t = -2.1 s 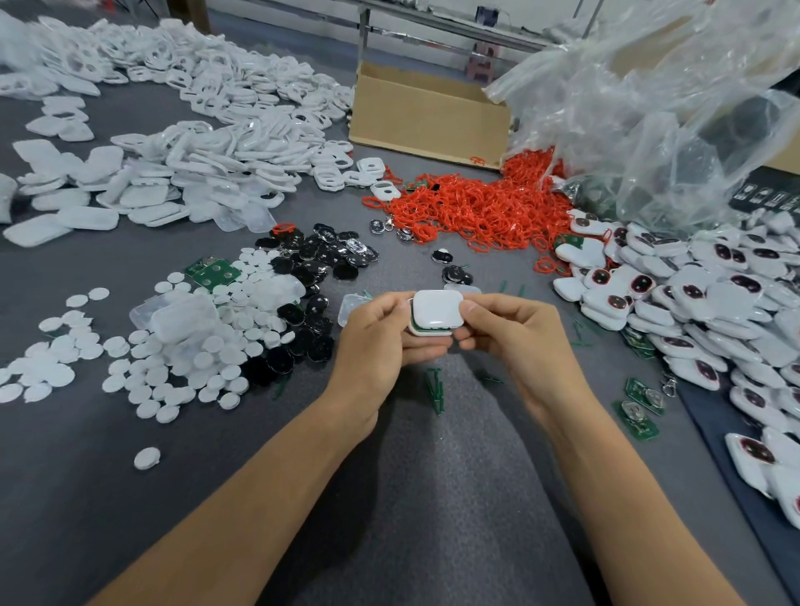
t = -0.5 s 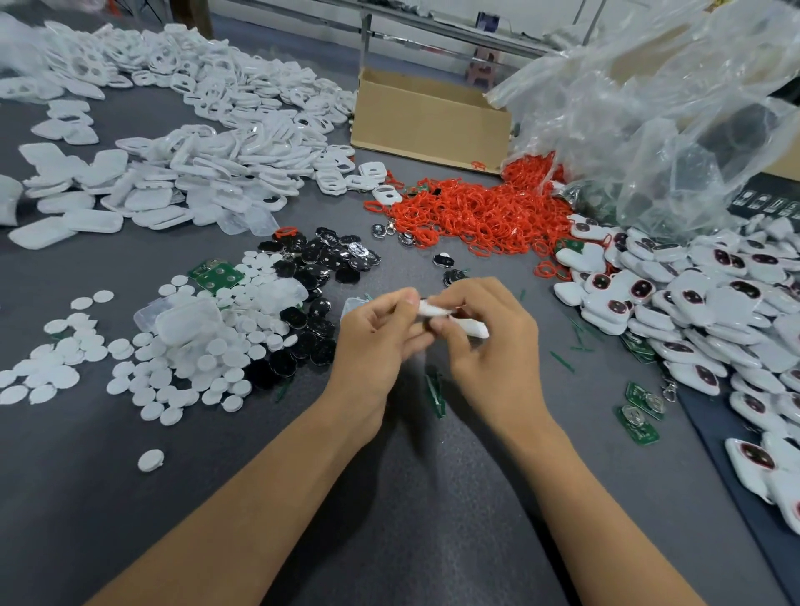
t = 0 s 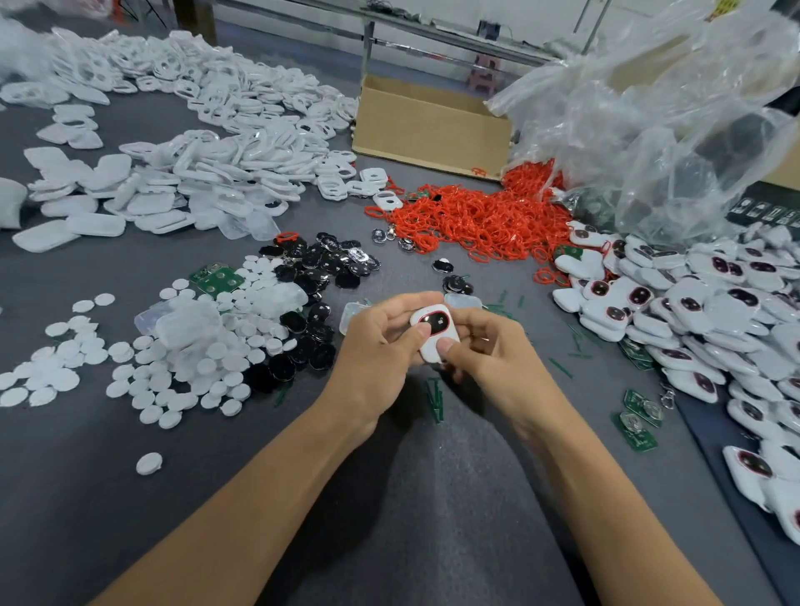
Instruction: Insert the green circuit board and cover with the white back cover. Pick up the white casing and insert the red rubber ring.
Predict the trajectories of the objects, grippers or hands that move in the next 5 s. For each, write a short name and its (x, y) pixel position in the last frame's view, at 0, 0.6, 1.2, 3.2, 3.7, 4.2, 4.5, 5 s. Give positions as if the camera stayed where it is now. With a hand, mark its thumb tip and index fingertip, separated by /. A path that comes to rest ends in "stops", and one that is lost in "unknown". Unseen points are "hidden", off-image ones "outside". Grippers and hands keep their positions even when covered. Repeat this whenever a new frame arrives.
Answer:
assembled white key fob: (435, 332) (451, 324) (593, 283) hidden hidden hidden hidden hidden
white front casing with holes: hidden hidden hidden hidden (368, 218) (423, 321) (426, 321) (430, 323)
red rubber ring: (286, 237) (286, 237) (286, 237) (286, 237) (286, 237) (286, 237) (286, 237) (337, 250)
right hand: (437, 343)/(428, 321) (455, 336)/(440, 314) (593, 295)/(599, 290) (258, 221)/(268, 192) (342, 240)/(356, 207) (428, 314)/(410, 293) (341, 284)/(315, 277) (313, 283)/(302, 282)

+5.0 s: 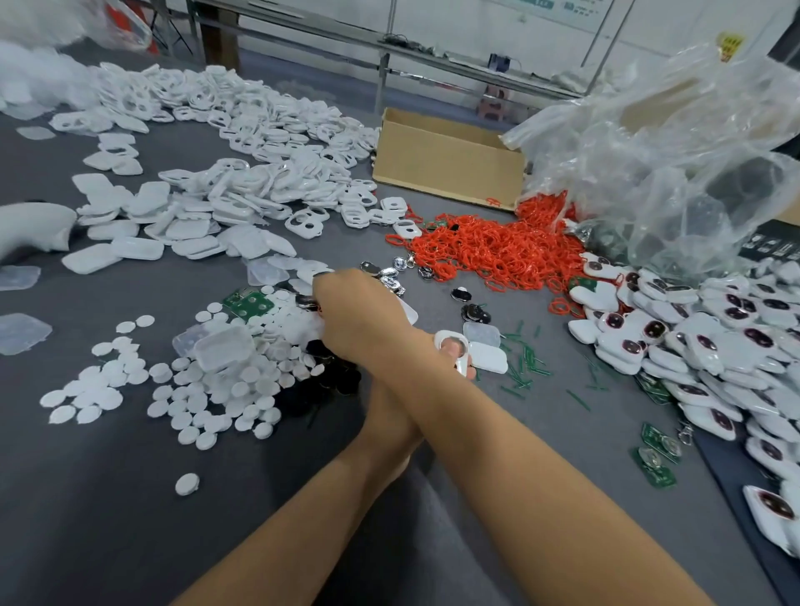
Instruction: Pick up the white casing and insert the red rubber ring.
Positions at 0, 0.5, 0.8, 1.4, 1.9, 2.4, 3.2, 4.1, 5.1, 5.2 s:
white front casing with holes: (452, 352) (446, 360) (443, 362) (440, 368) (442, 360) (457, 361) (453, 357) (451, 363) stops
red rubber ring: (372, 288) (413, 296) (474, 336) (470, 341) (466, 346) (465, 348) (462, 345) (462, 354) stops
left hand: (454, 348)/(452, 357) (443, 345)/(439, 323) (450, 343)/(463, 333) (451, 343)/(456, 343) (449, 359)/(437, 324) (444, 339)/(470, 344) (446, 335)/(461, 335) (445, 338)/(456, 342) (443, 340)/(451, 344) (442, 341)/(450, 345)
right hand: (341, 311)/(332, 310) (424, 295)/(421, 284) (465, 338)/(484, 335) (453, 346)/(456, 344) (466, 333)/(468, 334) (466, 336)/(459, 340) (469, 330)/(461, 336) (468, 335)/(464, 341) (467, 339)/(461, 346) (464, 341)/(458, 348)

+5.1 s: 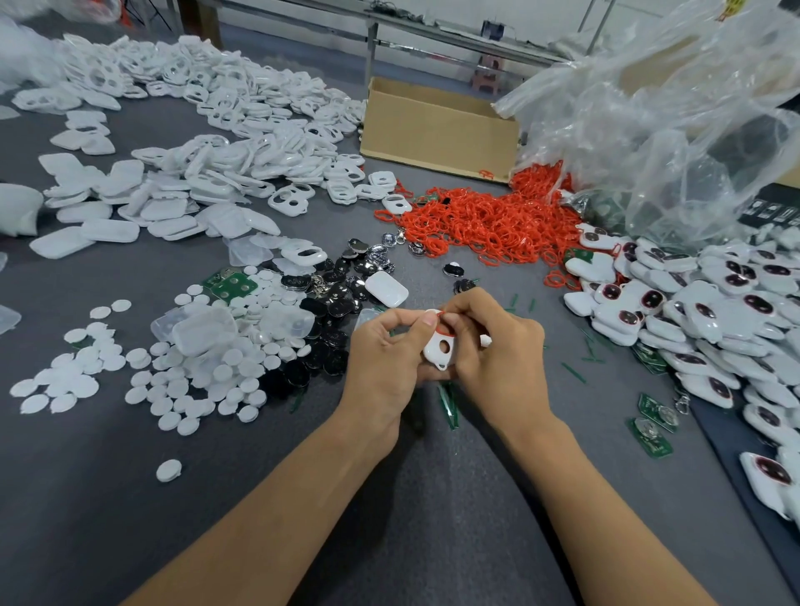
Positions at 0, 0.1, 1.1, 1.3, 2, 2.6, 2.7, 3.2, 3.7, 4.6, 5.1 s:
white front casing with holes: (439, 341) (438, 343) (435, 336) (433, 331) (449, 301) (445, 314) (436, 328) (439, 332) (442, 337) stops
red rubber ring: (442, 329) (443, 329) (435, 325) (438, 319) (449, 296) (437, 310) (434, 314) (437, 321) (441, 328) stops
black oval lens: hidden hidden hidden hidden hidden hidden hidden hidden (474, 302) (457, 317) (447, 326)
left hand: (433, 315)/(442, 320) (432, 316)/(441, 321) (429, 316)/(441, 317) (423, 310)/(436, 312) (420, 307)/(425, 287) (441, 319)/(445, 293) (432, 315)/(446, 304) (417, 355)/(436, 364) (433, 322)/(454, 317) (435, 321)/(452, 313) (434, 321)/(449, 320)
right hand: (458, 313)/(452, 321) (455, 316)/(449, 323) (442, 314)/(426, 308) (437, 314)/(421, 314) (444, 307)/(444, 305) (455, 302)/(443, 296) (449, 306)/(436, 298) (346, 290)/(336, 285) (488, 308)/(464, 278) (463, 324)/(472, 316) (458, 324)/(458, 320)

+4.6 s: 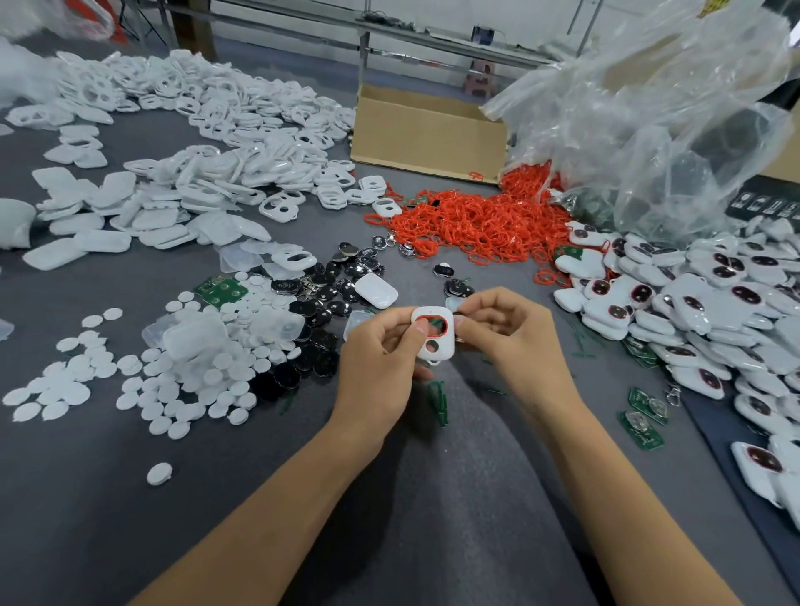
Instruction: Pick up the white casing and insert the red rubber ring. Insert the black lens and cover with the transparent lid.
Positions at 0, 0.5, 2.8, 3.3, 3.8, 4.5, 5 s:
black oval lens: (444, 315) (433, 324) hidden hidden (418, 332) stops
small round white button: hidden hidden hidden hidden (435, 288) (439, 319) (442, 340)
right hand: (450, 322)/(458, 314) (444, 322)/(444, 318) (302, 329)/(287, 326) (301, 346)/(317, 335) (435, 295)/(428, 284) (446, 349)/(433, 336) (445, 345)/(448, 321)

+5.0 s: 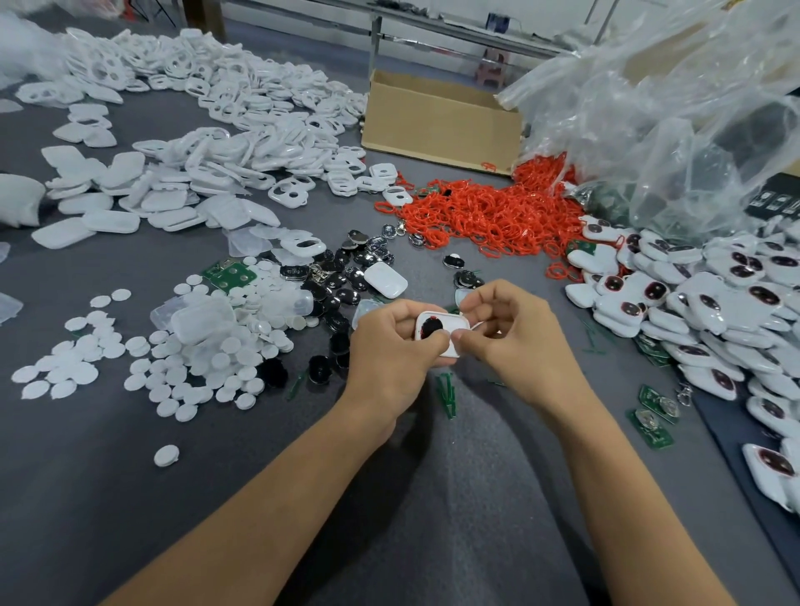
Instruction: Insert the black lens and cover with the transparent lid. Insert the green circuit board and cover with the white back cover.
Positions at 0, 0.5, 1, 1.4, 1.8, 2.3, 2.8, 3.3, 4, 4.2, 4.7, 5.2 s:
transparent lid: (473, 300) (473, 300) (481, 290) (477, 303) (489, 308) (456, 330) (452, 334) (445, 331) (432, 325) (433, 326) (439, 326) (434, 322)
left hand: (445, 340)/(448, 320) (434, 345)/(441, 327) (434, 340)/(441, 322) (428, 336)/(437, 318) (429, 336)/(438, 318) (466, 359)/(459, 316) (469, 361)/(460, 315) (447, 336)/(459, 316) (449, 346)/(431, 303) (453, 348)/(435, 303) (459, 348)/(446, 308) (441, 343)/(440, 305)
right hand: (456, 337)/(460, 313) (513, 307)/(494, 288) (493, 292)/(498, 291) (484, 303)/(501, 291) (494, 315)/(504, 278) (465, 324)/(465, 308) (463, 327)/(455, 314) (456, 323)/(455, 314) (480, 335)/(483, 309) (481, 336)/(483, 315) (482, 293)/(459, 274) (621, 341)/(618, 334)

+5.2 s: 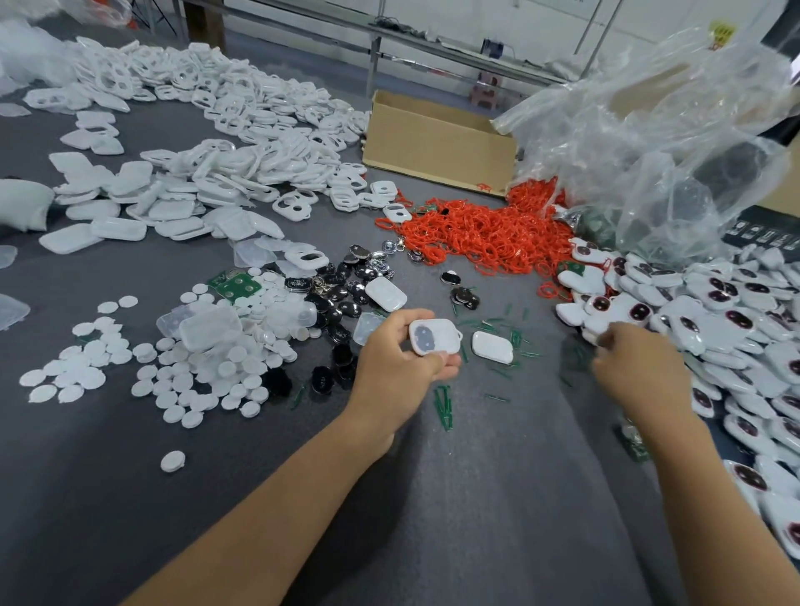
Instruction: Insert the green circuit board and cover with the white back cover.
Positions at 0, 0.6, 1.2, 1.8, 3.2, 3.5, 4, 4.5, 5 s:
green circuit board: hidden hidden hidden (521, 375) (441, 342) (435, 342) (452, 326) (438, 342) (438, 343)
left hand: (439, 357)/(439, 320) (441, 359)/(440, 323) (443, 358)/(442, 322) (441, 357)/(439, 320) (459, 368)/(454, 325) (449, 366)/(446, 325) (450, 366)/(445, 325) (458, 368)/(448, 325) (436, 340)/(446, 327)
right hand: (608, 359)/(605, 352) (605, 343)/(629, 355) (532, 373)/(524, 336) (579, 411)/(608, 380) (450, 340)/(435, 318) (448, 348)/(446, 330) (470, 331)/(463, 323) (460, 348)/(453, 334) (457, 350)/(453, 334)

